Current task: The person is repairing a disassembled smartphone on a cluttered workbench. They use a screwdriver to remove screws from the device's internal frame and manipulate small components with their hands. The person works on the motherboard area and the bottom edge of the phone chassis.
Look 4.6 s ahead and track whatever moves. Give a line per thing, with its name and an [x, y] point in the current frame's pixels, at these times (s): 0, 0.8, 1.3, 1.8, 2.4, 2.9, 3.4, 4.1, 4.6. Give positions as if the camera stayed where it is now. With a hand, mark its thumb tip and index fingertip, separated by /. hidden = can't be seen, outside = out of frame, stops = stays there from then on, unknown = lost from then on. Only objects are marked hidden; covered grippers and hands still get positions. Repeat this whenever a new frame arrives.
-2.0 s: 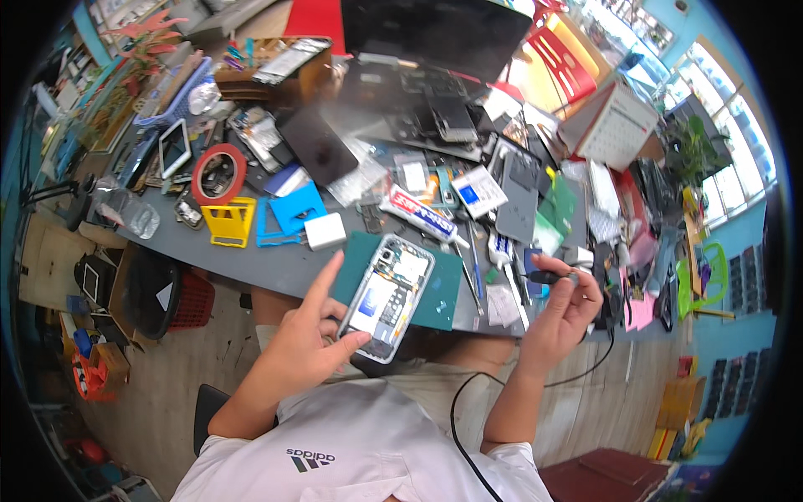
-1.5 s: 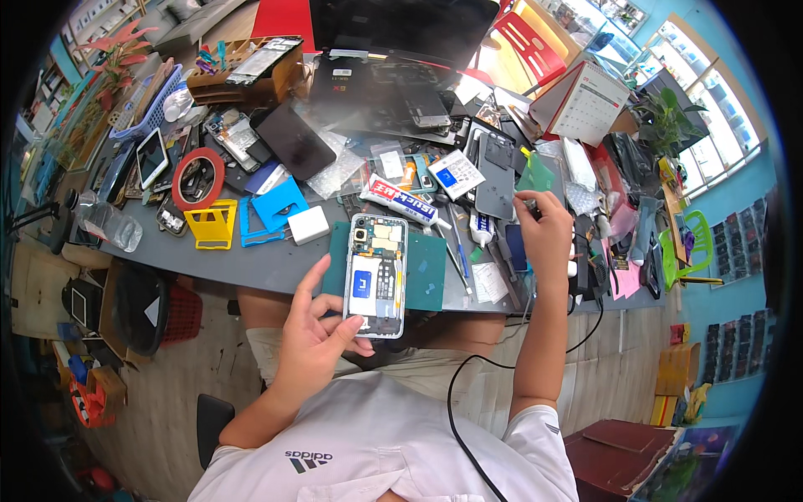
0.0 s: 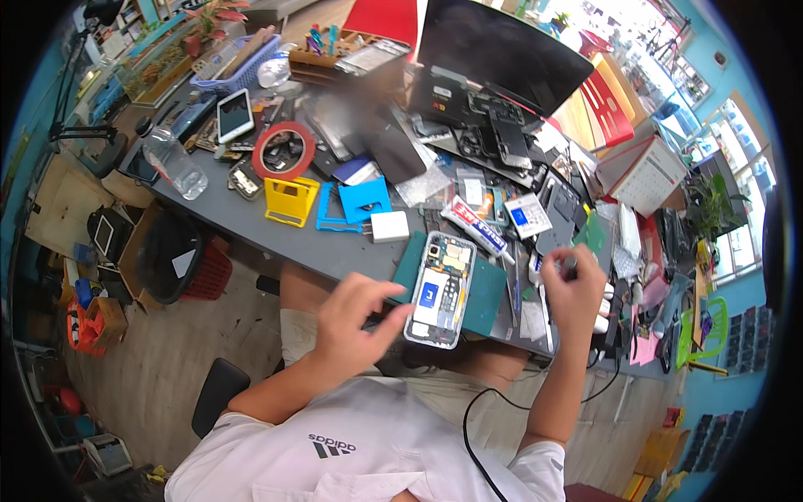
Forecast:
dark gray precision screwdriver: [567, 266] [490, 319] [527, 330] [511, 332] [505, 332] [500, 332] [488, 332] [493, 333] [498, 328]
left hand: [407, 309]/[399, 286] [444, 308]/[449, 298] [442, 317]/[450, 309] [448, 325]/[451, 316] [447, 325]/[449, 314] [447, 324]/[448, 314] [442, 320]/[447, 312] [442, 319]/[446, 308] [429, 321]/[450, 304]
right hand: [548, 264]/[554, 262] [464, 310]/[469, 300] [550, 300]/[538, 293] [533, 325]/[533, 313] [520, 325]/[522, 316] [513, 326]/[518, 316] [486, 323]/[501, 313] [467, 324]/[493, 313] [474, 318]/[499, 309]

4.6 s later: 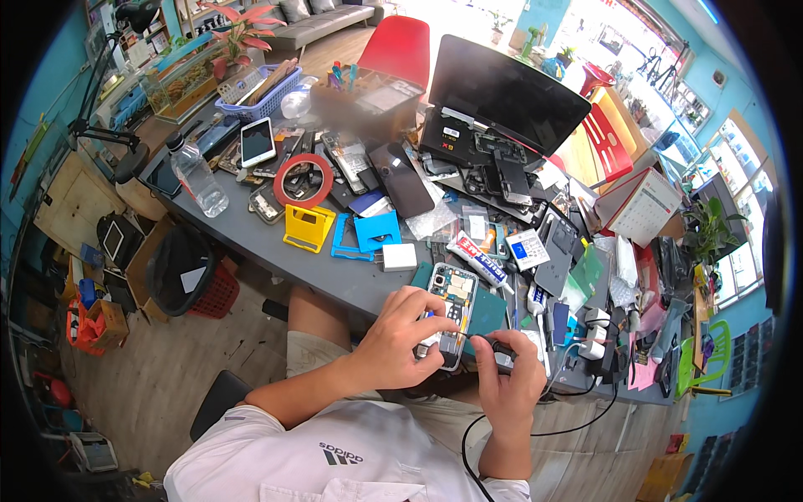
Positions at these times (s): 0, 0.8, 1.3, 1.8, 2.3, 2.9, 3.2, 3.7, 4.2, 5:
dark gray precision screwdriver: [497, 351] [500, 347] [512, 321] [504, 356] [499, 355] [485, 357] [482, 357] [485, 356] [486, 352] [483, 359]
left hand: [432, 345]/[452, 329] [428, 345]/[454, 324] [422, 328]/[464, 314] [415, 370]/[458, 354] [416, 373]/[456, 355] [425, 374]/[456, 358] [429, 375]/[446, 362] [426, 369]/[439, 360] stops
right hand: [474, 342]/[497, 333] [478, 338]/[500, 332] [489, 319]/[515, 308] [481, 351]/[503, 339] [475, 354]/[496, 343] [468, 359]/[482, 348] [465, 360]/[482, 346] [465, 359]/[484, 341] [464, 351]/[487, 338] [461, 360]/[480, 344]

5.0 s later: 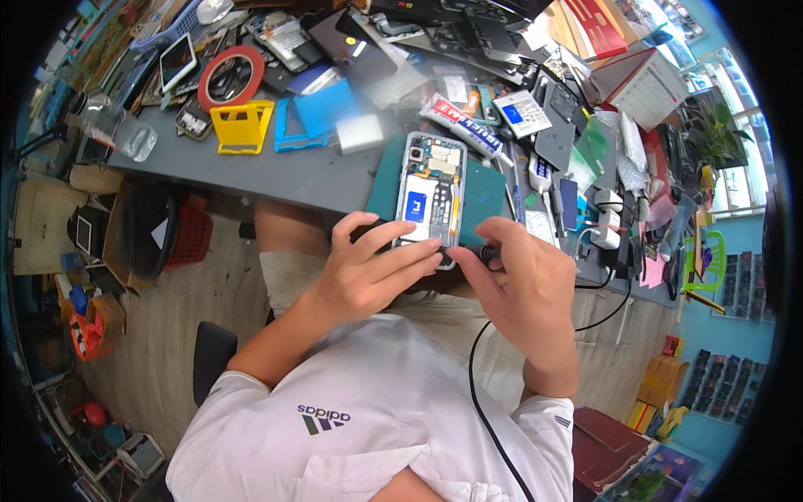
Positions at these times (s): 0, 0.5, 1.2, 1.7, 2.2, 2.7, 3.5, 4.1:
dark gray precision screwdriver: [487, 254] [480, 256] [478, 255] [481, 254] [517, 247] [602, 183] [571, 148] hidden
left hand: [419, 270]/[426, 259] [419, 271]/[430, 260] [417, 266]/[430, 257] [416, 267]/[430, 256] [416, 267]/[431, 257] [415, 267]/[426, 229] [402, 194]/[417, 166] [396, 176]/[393, 163]
right hand: [459, 257]/[481, 234] [454, 255]/[478, 228] [451, 256]/[477, 239] [461, 256]/[481, 235] [497, 246]/[516, 233] [585, 175]/[592, 164] [557, 145]/[563, 141] [429, 170]/[436, 171]

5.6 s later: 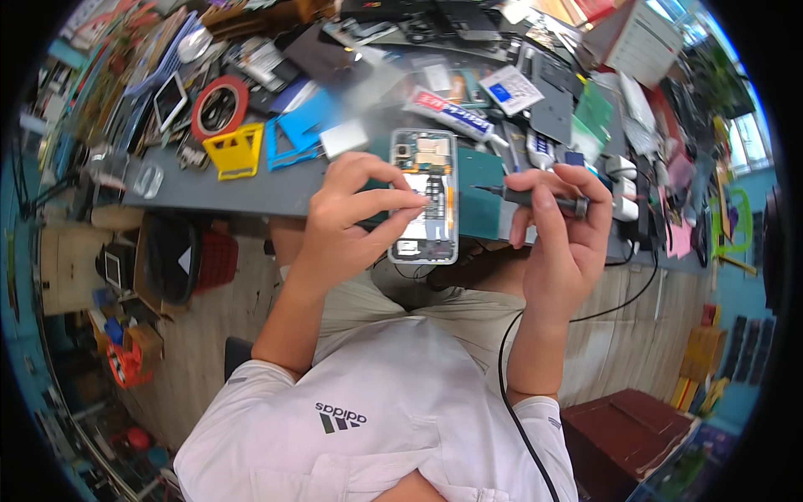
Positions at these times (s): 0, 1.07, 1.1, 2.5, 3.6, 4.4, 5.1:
dark gray precision screwdriver: [532, 198] [484, 246] [485, 246] [472, 235] [471, 237] [467, 237] [462, 239]
left hand: [406, 212]/[419, 198] [425, 249]/[429, 232] [424, 249]/[428, 232] [415, 268]/[424, 259] stops
right hand: [540, 191]/[558, 164] [482, 243]/[497, 222] [478, 243]/[492, 222] [445, 246]/[461, 214] [441, 254]/[459, 215] [442, 240]/[464, 216] [436, 244]/[452, 211]

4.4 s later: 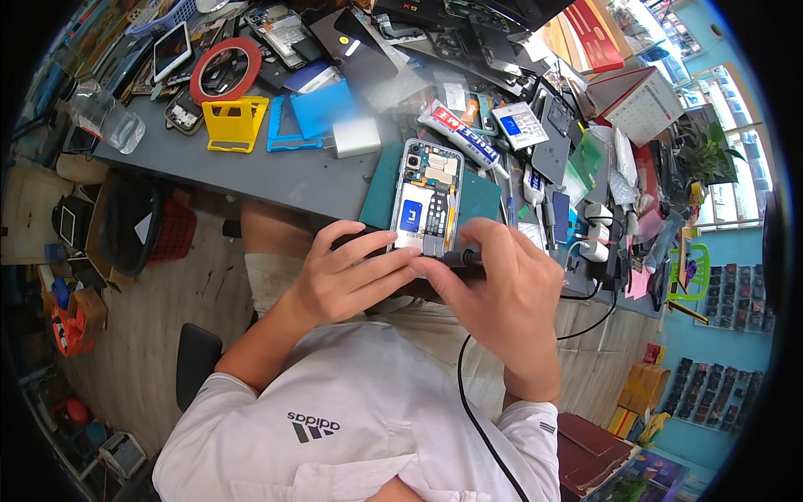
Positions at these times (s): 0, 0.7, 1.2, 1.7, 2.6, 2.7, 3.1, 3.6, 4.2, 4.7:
dark gray precision screwdriver: [464, 259] [460, 260] [460, 258] [456, 259] [580, 167] [579, 165] [581, 167] [584, 171] [545, 199] [494, 234]
left hand: [395, 274]/[411, 263] [400, 276]/[412, 267] [396, 276]/[408, 267] [395, 273]/[404, 267] [398, 289]/[403, 263] [396, 288]/[400, 260] [401, 280]/[406, 258] [415, 251]/[407, 230] [428, 243]/[422, 232] [422, 238]/[425, 227]
right hand: [438, 256]/[466, 238] [432, 259]/[457, 232] [441, 257]/[462, 234] [437, 263]/[456, 232] [561, 166]/[565, 162] [561, 165]/[564, 161] [565, 163]/[567, 157] [569, 162]/[573, 159] [448, 238]/[449, 229] [468, 236]/[471, 218]

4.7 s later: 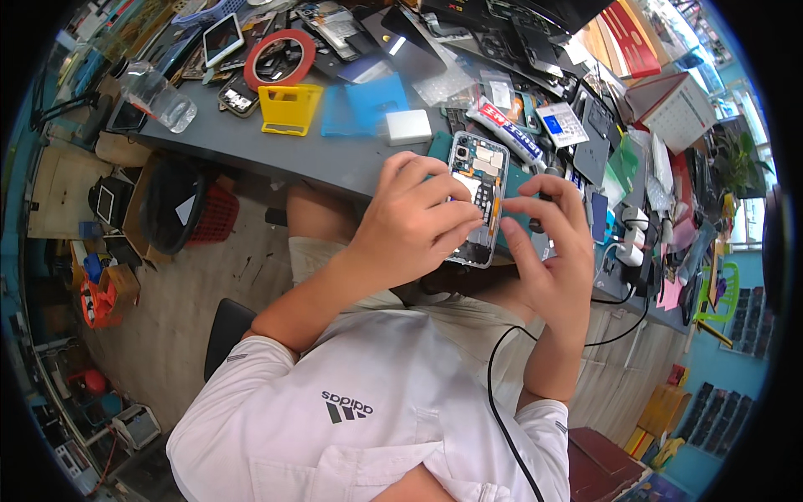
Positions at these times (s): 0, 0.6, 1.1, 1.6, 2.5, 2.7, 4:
dark gray precision screwdriver: [536, 226] [535, 260] [528, 259] [527, 259] [520, 258] [518, 258] [496, 247]
left hand: [467, 227]/[471, 216] [454, 256]/[466, 244] [453, 258]/[466, 243] [452, 257]/[465, 244] [447, 260]/[468, 249] [445, 260]/[466, 250] [435, 268]/[445, 259]
right hand: [511, 227]/[515, 209] [547, 256]/[554, 239] [540, 252]/[546, 233] [537, 254]/[543, 237] [495, 247]/[513, 231] [492, 247]/[510, 232] [481, 247]/[499, 228]

